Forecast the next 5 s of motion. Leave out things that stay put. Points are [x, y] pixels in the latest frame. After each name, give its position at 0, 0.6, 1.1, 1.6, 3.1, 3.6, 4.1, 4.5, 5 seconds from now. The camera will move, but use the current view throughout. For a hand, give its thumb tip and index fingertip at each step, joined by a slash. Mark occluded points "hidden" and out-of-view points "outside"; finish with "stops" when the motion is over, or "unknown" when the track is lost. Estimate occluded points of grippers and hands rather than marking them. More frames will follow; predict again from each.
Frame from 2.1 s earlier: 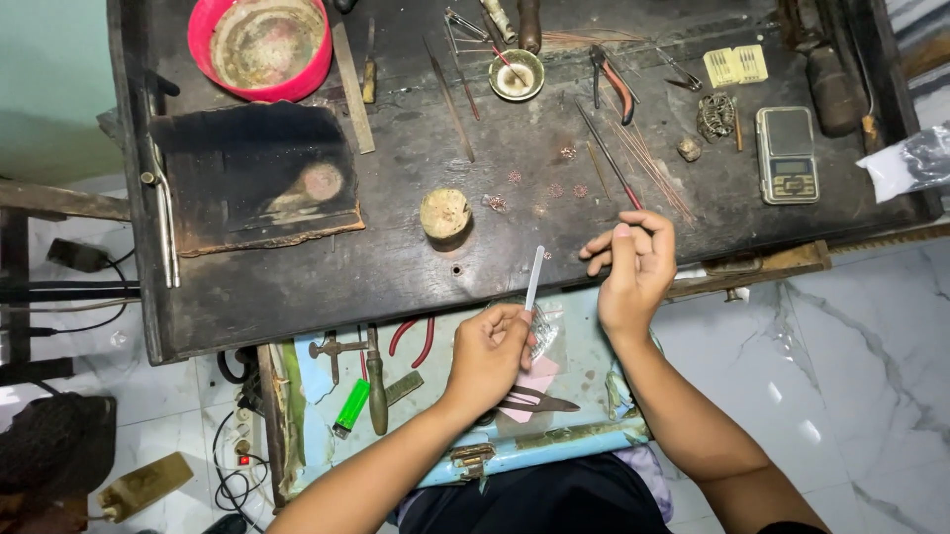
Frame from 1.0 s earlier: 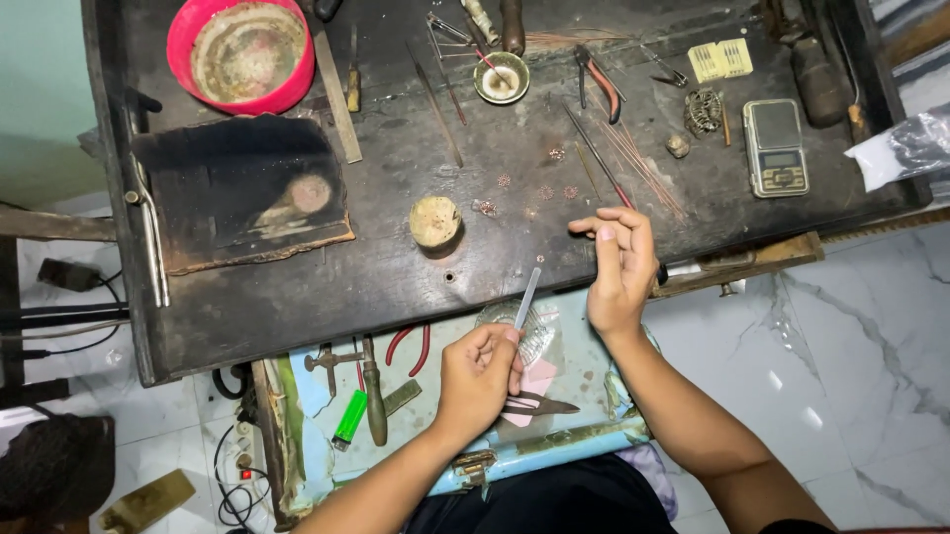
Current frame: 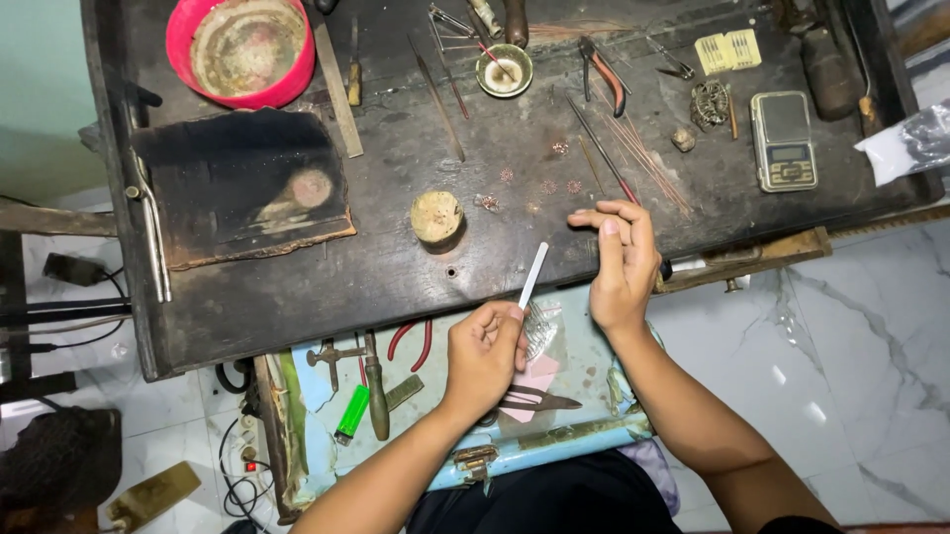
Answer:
right hand: [611, 218]/[596, 209] [587, 224]/[569, 222] [591, 222]/[576, 220] [587, 223]/[570, 216] [591, 222]/[577, 216] [591, 222]/[578, 217] [591, 222]/[578, 219] [602, 222]/[581, 216] [604, 222]/[583, 213]

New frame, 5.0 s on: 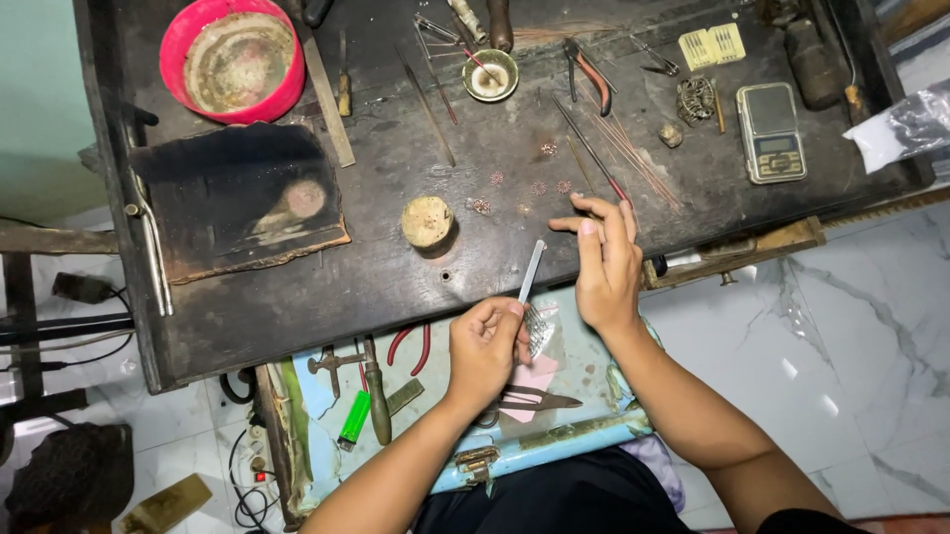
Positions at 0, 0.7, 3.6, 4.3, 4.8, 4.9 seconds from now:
silver metal tweezers: [528, 277] [529, 280] hidden [496, 415] stops
tiny copper jewelry piece: [542, 245] [543, 245] [527, 264] stops
left hand: [518, 306]/[532, 309] [515, 308]/[531, 309] outside/[520, 438] [408, 333]/[410, 319] [399, 329]/[401, 315] [399, 329]/[402, 315]
right hand: [591, 221]/[571, 213] [592, 222]/[572, 215] [586, 228]/[572, 211] [543, 284]/[550, 234] [542, 290]/[546, 243] [542, 290]/[545, 244]

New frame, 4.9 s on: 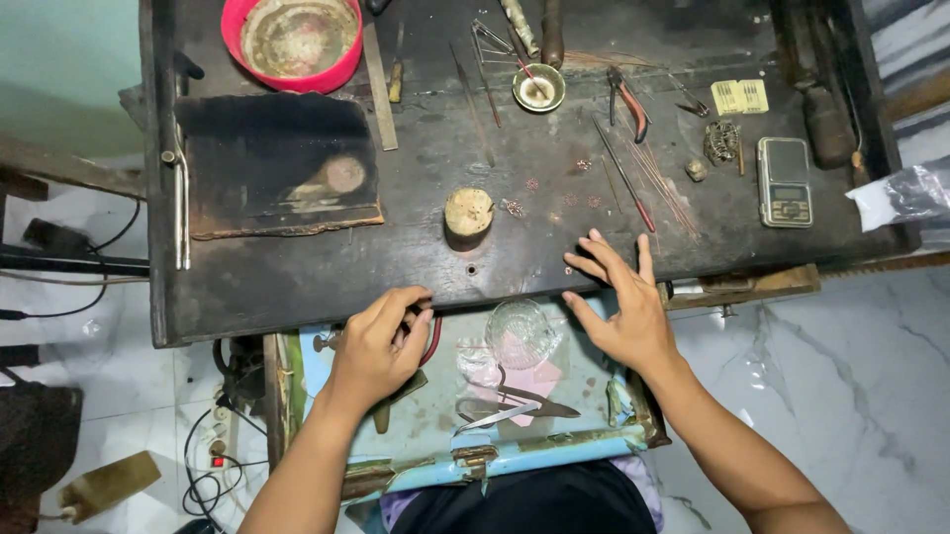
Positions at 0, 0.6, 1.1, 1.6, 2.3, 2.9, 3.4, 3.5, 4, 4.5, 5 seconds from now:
tiny copper jewelry piece: [568, 270] [570, 287] [506, 309] [416, 277] [391, 286] [435, 306] [434, 301] [435, 301] [452, 308] [502, 263] [520, 255]
left hand: [425, 313]/[431, 299] [428, 312]/[433, 299] [454, 315]/[477, 277] [381, 292]/[431, 255] [379, 333]/[403, 263] [400, 392]/[424, 290] [396, 390]/[422, 289] [399, 394]/[423, 292] [398, 385]/[428, 294] [422, 182]/[404, 143] [551, 127]/[532, 35]
right hand: [565, 295]/[576, 250] [567, 295]/[573, 255] [510, 306]/[515, 261] [451, 293]/[449, 245] [449, 299]/[455, 257] [452, 316]/[454, 300] [454, 314]/[460, 297] [455, 315]/[459, 293] [461, 319]/[465, 300] [495, 273]/[504, 261] [504, 267]/[514, 254]

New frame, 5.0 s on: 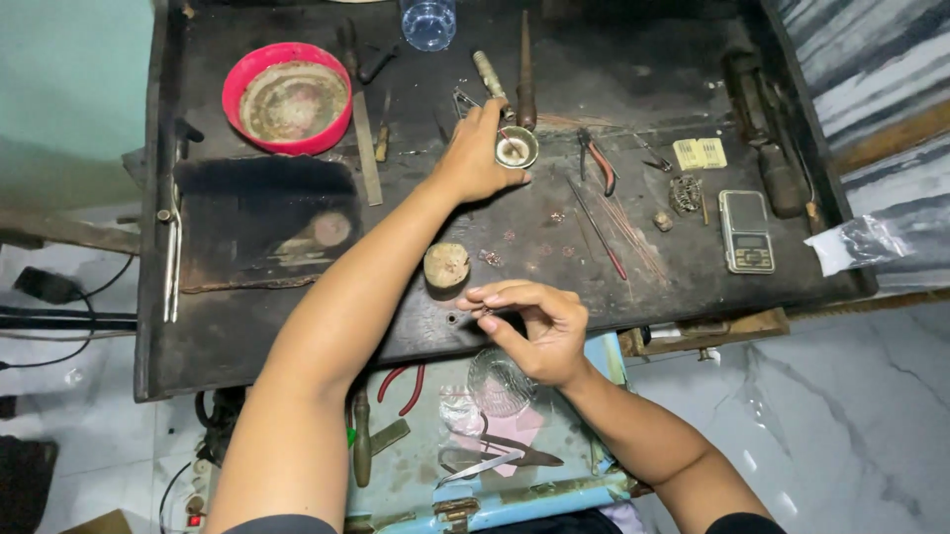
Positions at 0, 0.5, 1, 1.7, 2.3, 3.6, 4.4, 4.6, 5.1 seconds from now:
tiny copper jewelry piece: [482, 311] [485, 307] [469, 311] [462, 305] [460, 308] [473, 292] stops
small metal cup with white paste: [514, 148] [515, 142] [392, 211] [401, 332] [391, 333] stops
thin red-handled applicator: [508, 139] [508, 137] [387, 198] [402, 317] [401, 329] stops
left hand: [527, 183]/[507, 103] [529, 172]/[509, 101] [410, 243]/[375, 156] [405, 328]/[387, 291] [382, 327]/[386, 321] [383, 330]/[384, 327] [387, 331]/[389, 329] stops
right hand: [477, 318]/[486, 306] [474, 314]/[483, 304] [461, 319]/[470, 309] [461, 313]/[464, 296] [457, 315]/[459, 297] [472, 298]/[476, 285] stops

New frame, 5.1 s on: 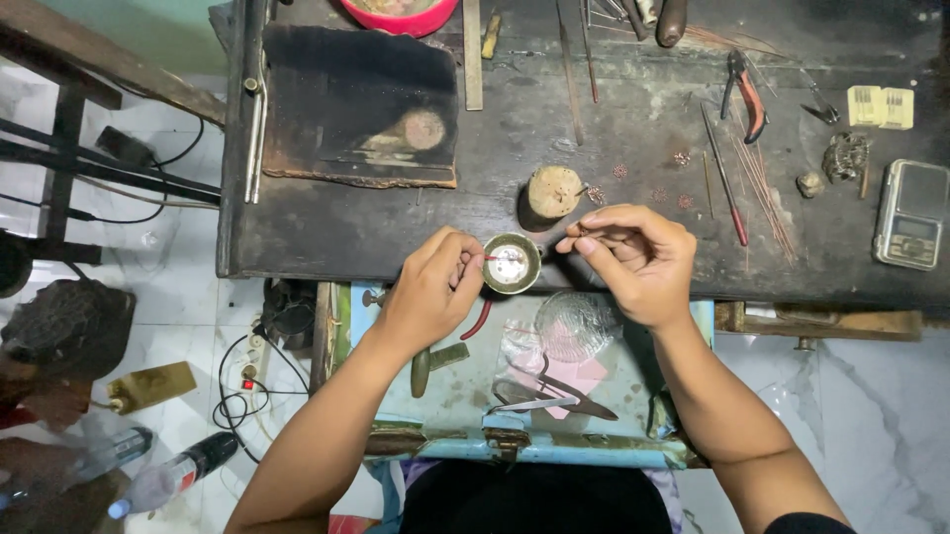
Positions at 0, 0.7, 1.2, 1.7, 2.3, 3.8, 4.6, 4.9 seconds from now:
thin red-handled applicator: [490, 258] [528, 239] [534, 245] [535, 246] [536, 243] [533, 244] [490, 248] [493, 251]
left hand: [478, 257]/[480, 258] [507, 240]/[512, 240] [514, 243]/[520, 239] [518, 248]/[521, 241] [516, 247]/[520, 240] [512, 250]/[521, 241] [478, 243]/[478, 242] [480, 250]/[480, 251]

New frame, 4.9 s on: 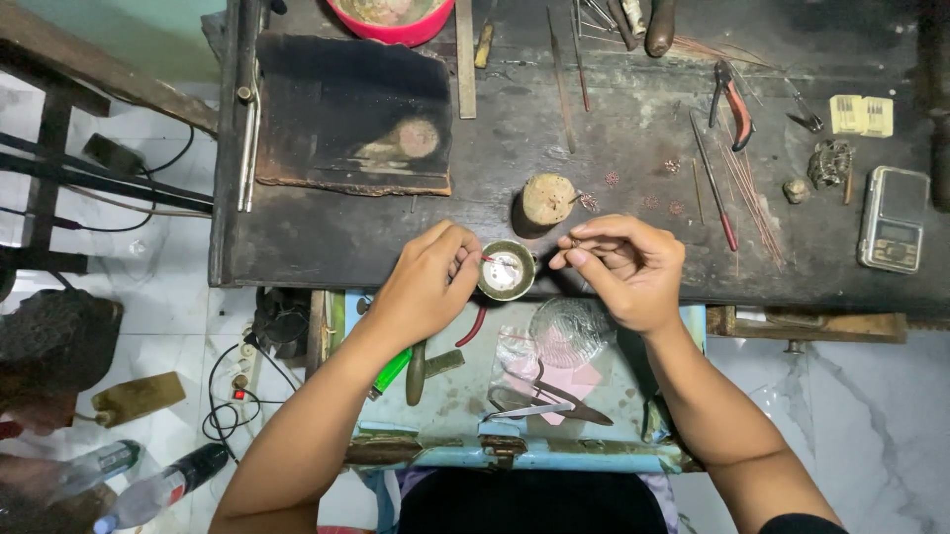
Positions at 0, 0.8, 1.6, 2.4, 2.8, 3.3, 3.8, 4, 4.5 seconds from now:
tiny copper jewelry piece: [574, 243] [562, 258] [558, 262] [559, 261] [558, 261] [567, 249] [566, 247] [564, 248] [559, 256]
thin red-handled applicator: [487, 258] [510, 261] [512, 263] [512, 262] [512, 264] [483, 256] [487, 260] [487, 262] [505, 260]
left hand: [475, 257]/[474, 258] [485, 261]/[491, 257] [494, 267]/[501, 258] [496, 267]/[503, 257] [497, 268]/[503, 258] [471, 254]/[471, 254] [475, 257]/[475, 258] [475, 260]/[475, 260] [485, 261]/[491, 257]
right hand: [569, 252]/[575, 234] [559, 266]/[563, 248] [554, 273]/[560, 253] [554, 272]/[560, 253] [556, 270]/[559, 252] [562, 257]/[567, 242] [561, 255]/[567, 239] [560, 255]/[565, 240] [555, 264]/[559, 248]

